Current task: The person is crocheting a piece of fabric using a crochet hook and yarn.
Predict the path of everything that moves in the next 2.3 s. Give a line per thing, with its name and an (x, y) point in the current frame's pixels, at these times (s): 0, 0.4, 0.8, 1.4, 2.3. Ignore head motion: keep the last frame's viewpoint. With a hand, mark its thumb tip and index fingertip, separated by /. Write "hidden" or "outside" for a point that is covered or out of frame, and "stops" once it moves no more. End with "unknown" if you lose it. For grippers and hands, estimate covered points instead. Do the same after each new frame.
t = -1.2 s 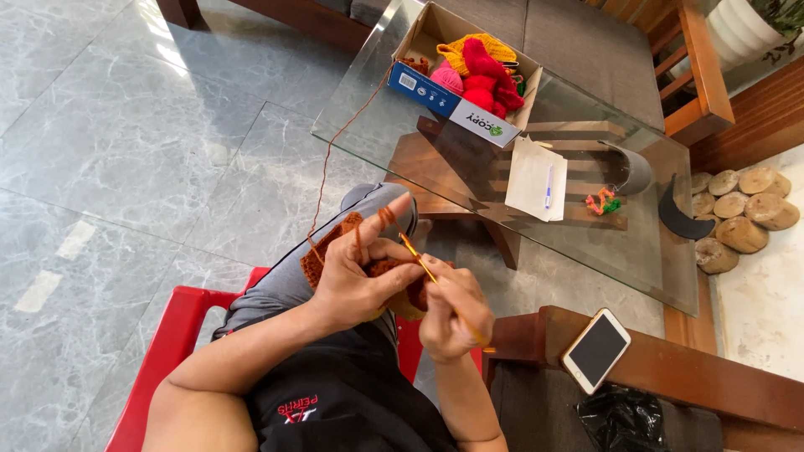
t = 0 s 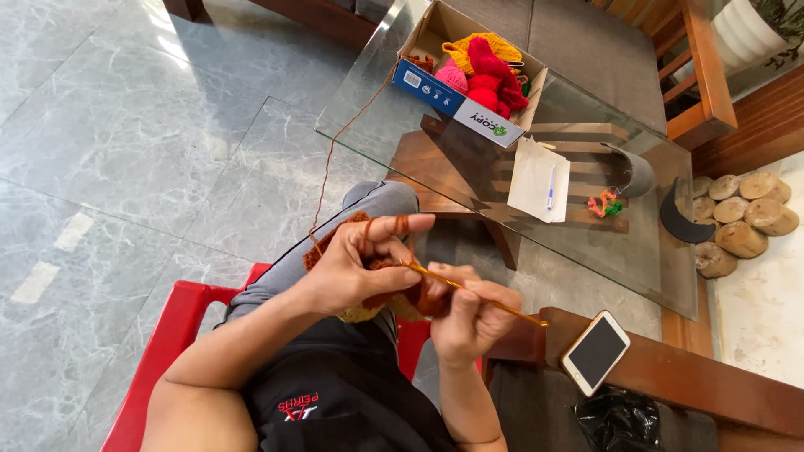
orange crochet hook: (477, 295) (477, 267) (474, 270) (435, 293) (472, 261)
left hand: (417, 288)/(431, 224) (401, 262)/(403, 253) (377, 254)/(377, 271) (411, 265)/(394, 179) (402, 263)/(416, 218)
right hand: (464, 292)/(471, 289) (477, 266)/(477, 268) (479, 268)/(478, 267) (423, 284)/(425, 288) (480, 263)/(471, 261)

